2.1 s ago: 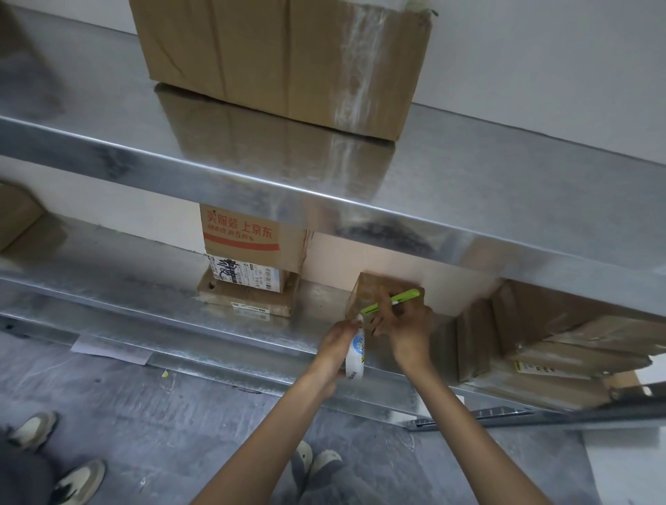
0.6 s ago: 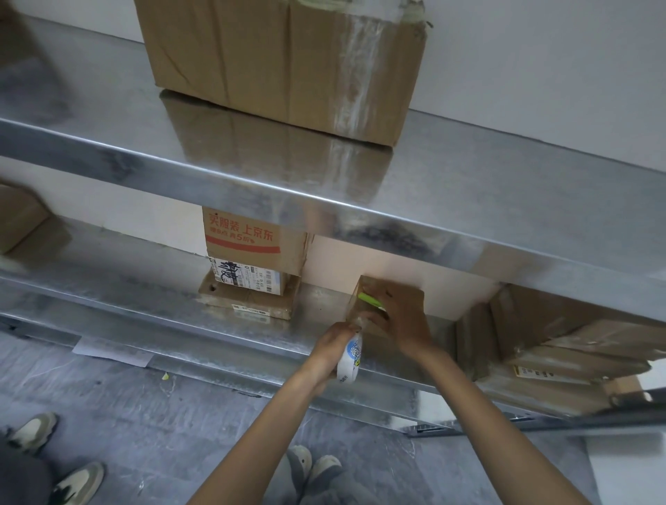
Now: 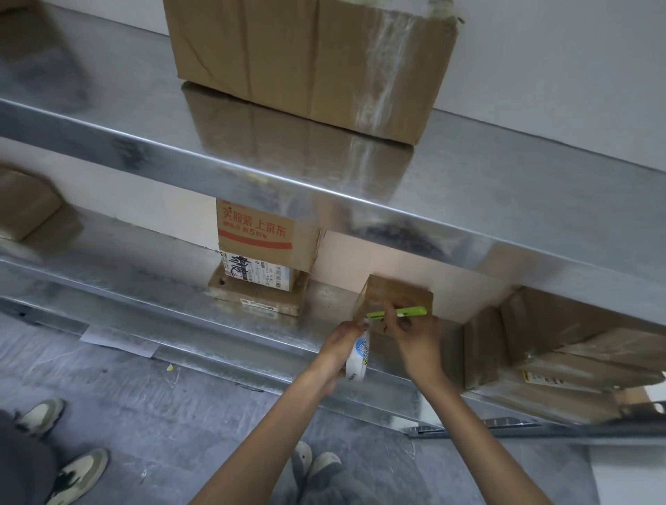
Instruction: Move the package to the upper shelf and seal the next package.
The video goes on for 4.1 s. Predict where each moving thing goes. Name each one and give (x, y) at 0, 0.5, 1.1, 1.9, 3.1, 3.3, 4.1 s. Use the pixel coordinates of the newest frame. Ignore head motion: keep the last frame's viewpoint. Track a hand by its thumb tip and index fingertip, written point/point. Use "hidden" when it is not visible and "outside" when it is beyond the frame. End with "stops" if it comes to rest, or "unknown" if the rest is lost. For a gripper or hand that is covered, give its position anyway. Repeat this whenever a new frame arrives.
small cardboard box with white shipping label: (395, 299) (399, 299) (391, 305) (403, 302) (428, 308) stops
roll of clear tape: (358, 354) (360, 350) (356, 353) (345, 359) (376, 338) (391, 338) (401, 320)
green utility knife: (399, 312) (388, 316) (418, 298) (376, 306) (439, 342) (464, 371) (464, 371)
left hand: (366, 323)/(367, 327) (363, 319)/(371, 327) (366, 321)/(367, 326) (356, 330)/(358, 332) (387, 308)/(394, 308) (409, 309)/(410, 304) (407, 281)/(408, 285)
right hand: (387, 305)/(385, 318) (375, 312)/(375, 318) (414, 300)/(405, 300) (372, 317)/(368, 289) (451, 332)/(442, 328) (407, 320)/(394, 318) (397, 303)/(383, 313)

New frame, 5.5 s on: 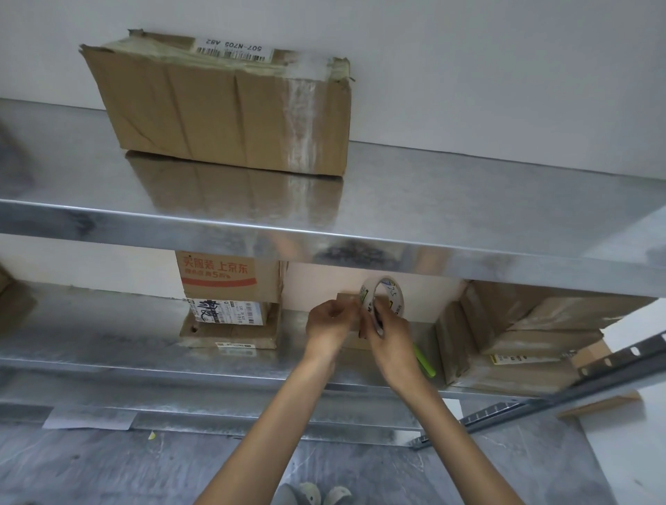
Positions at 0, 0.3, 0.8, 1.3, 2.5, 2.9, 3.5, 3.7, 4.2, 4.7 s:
small cardboard box with white shipping label: (352, 318) (352, 318) (352, 318) (372, 312) (369, 320) (350, 333) (354, 326) (355, 327) (350, 331) (356, 336)
roll of clear tape: (382, 304) (392, 307) (417, 319) (418, 335) (411, 342) stops
left hand: (355, 296)/(359, 309) (375, 301)/(365, 293) (365, 297)/(364, 296) (350, 332)/(348, 300) (352, 346)/(342, 314) (352, 358)/(323, 296) (346, 353)/(334, 320) (343, 360)/(333, 317) (347, 353)/(322, 299) (345, 371)/(334, 331)
right hand: (361, 308)/(361, 318) (376, 308)/(377, 324) (408, 300)/(411, 332) (415, 334)/(413, 339) (358, 351)/(350, 318) (352, 383)/(355, 343) (352, 395)/(342, 349) (335, 343)/(330, 305) (345, 394)/(355, 334) (348, 383)/(337, 345)

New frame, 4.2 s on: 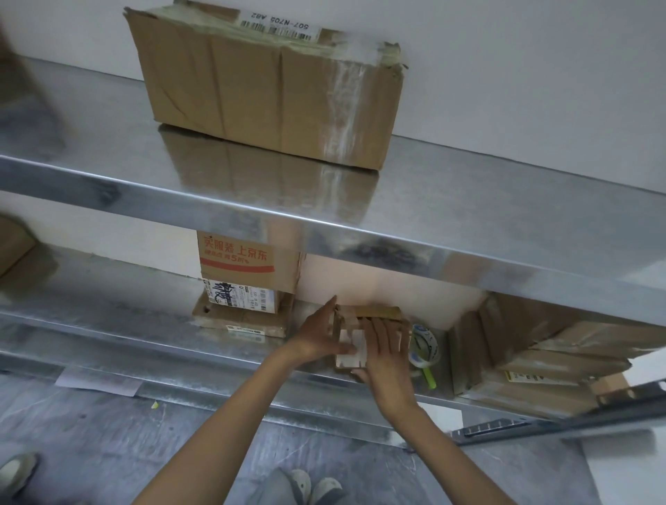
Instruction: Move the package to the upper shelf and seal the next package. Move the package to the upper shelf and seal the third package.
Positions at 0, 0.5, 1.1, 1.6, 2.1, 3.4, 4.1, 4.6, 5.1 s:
small cardboard box with white shipping label: (367, 332) (375, 339) (363, 337) (367, 334) (368, 310) (665, 358) (517, 137) (490, 130) (490, 130)
left hand: (357, 351)/(336, 294) (353, 369)/(345, 327) (355, 365)/(322, 303) (353, 361)/(337, 318) (338, 284)/(328, 293) (440, 328)/(505, 270) (433, 184)/(446, 129) (430, 224)/(452, 166) (288, 302)/(305, 279)
right hand: (350, 391)/(366, 333) (354, 381)/(347, 342) (361, 371)/(353, 324) (339, 363)/(338, 313) (404, 316)/(401, 303) outside (539, 148)/(580, 120) (567, 146)/(637, 108) (355, 335)/(331, 323)

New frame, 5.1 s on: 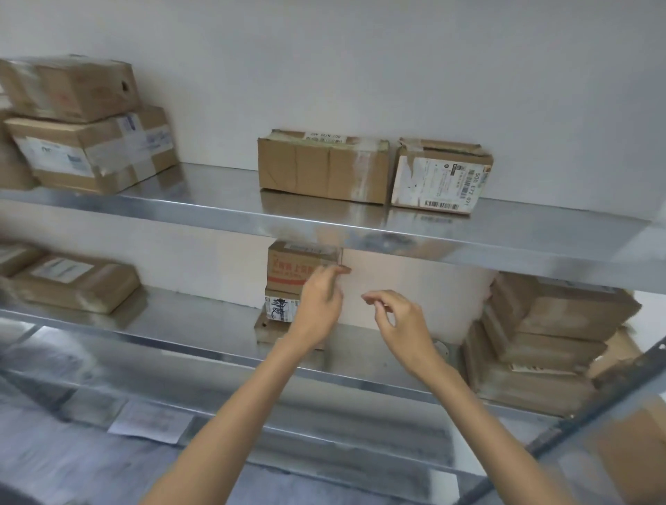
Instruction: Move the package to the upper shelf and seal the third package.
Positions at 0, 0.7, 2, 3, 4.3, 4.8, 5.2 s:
roll of clear tape: (440, 351) (440, 351) (440, 351) (431, 348) (419, 306) (409, 351) (407, 373)
cardboard box with red print: (300, 268) (331, 273) (379, 330) stops
left hand: (334, 288)/(344, 274) (302, 248)/(303, 260) (347, 341)/(350, 329) (353, 331)/(348, 320) (410, 281)/(414, 285) unknown
right hand: (378, 305)/(362, 298) (373, 272)/(365, 266) (410, 346)/(413, 338) (435, 364)/(434, 360) (414, 306)/(409, 308) (411, 337)/(399, 354) (408, 347)/(398, 377)

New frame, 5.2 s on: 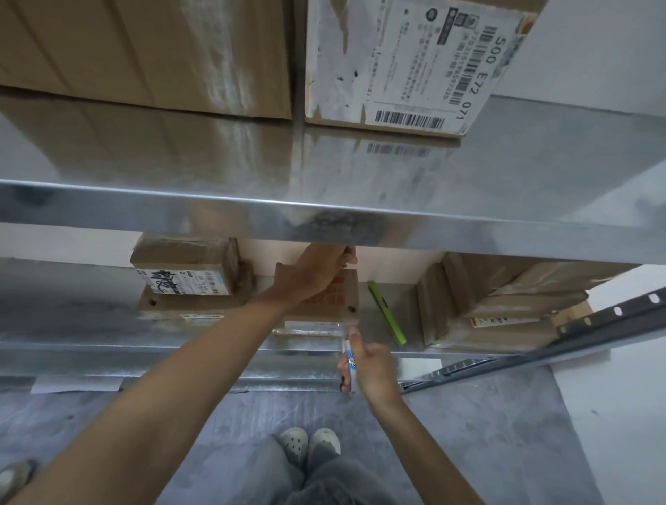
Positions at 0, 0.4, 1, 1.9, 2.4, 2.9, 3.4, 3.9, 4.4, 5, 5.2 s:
roll of clear tape: (350, 364) (350, 363) (365, 358) (363, 358) (378, 344) (371, 348) (357, 373) (348, 381) (351, 361) stops
cardboard box with red print: (316, 303) (319, 299) (321, 313) (315, 311) (323, 332) (321, 322) (315, 318) (317, 318) (315, 304) stops
right hand: (352, 323)/(339, 370) (353, 325)/(339, 366) (364, 325)/(356, 362) (362, 323)/(354, 361) (377, 306)/(362, 346) (373, 316)/(357, 349) (362, 342)/(348, 376) (356, 346)/(340, 383) (351, 326)/(340, 360) (353, 322)/(343, 359) (355, 322)/(344, 359)

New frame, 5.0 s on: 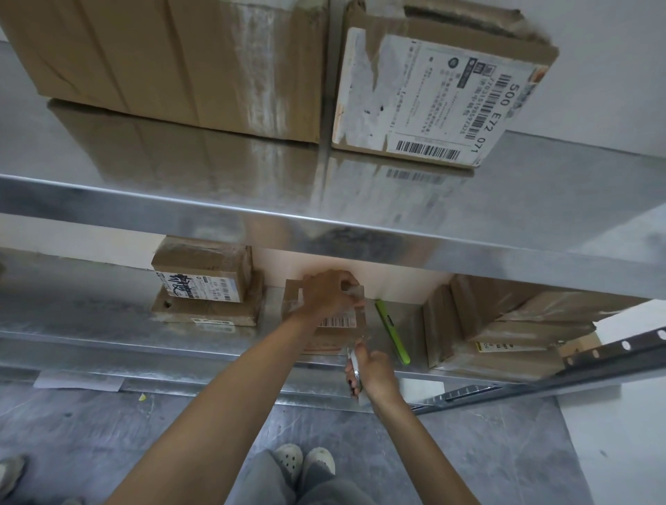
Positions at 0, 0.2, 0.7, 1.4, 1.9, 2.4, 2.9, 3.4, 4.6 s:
roll of clear tape: (356, 373) (357, 372) (363, 377) (367, 342) (365, 380) (364, 376) (365, 378) (367, 376) (373, 347)
left hand: (365, 296)/(358, 286) (349, 281)/(353, 299) (357, 346)/(342, 286) (341, 320)/(328, 319) (344, 299)/(331, 296) (346, 278)/(335, 293) (350, 301)/(352, 292) (371, 321)/(355, 298) (334, 339)/(336, 316)
right hand: (359, 338)/(347, 374) (361, 338)/(349, 375) (364, 338)/(354, 379) (367, 312)/(351, 343) (369, 340)/(356, 379) (366, 338)/(354, 377) (368, 335)/(358, 372) (367, 333)/(358, 370) (377, 327)/(358, 353)

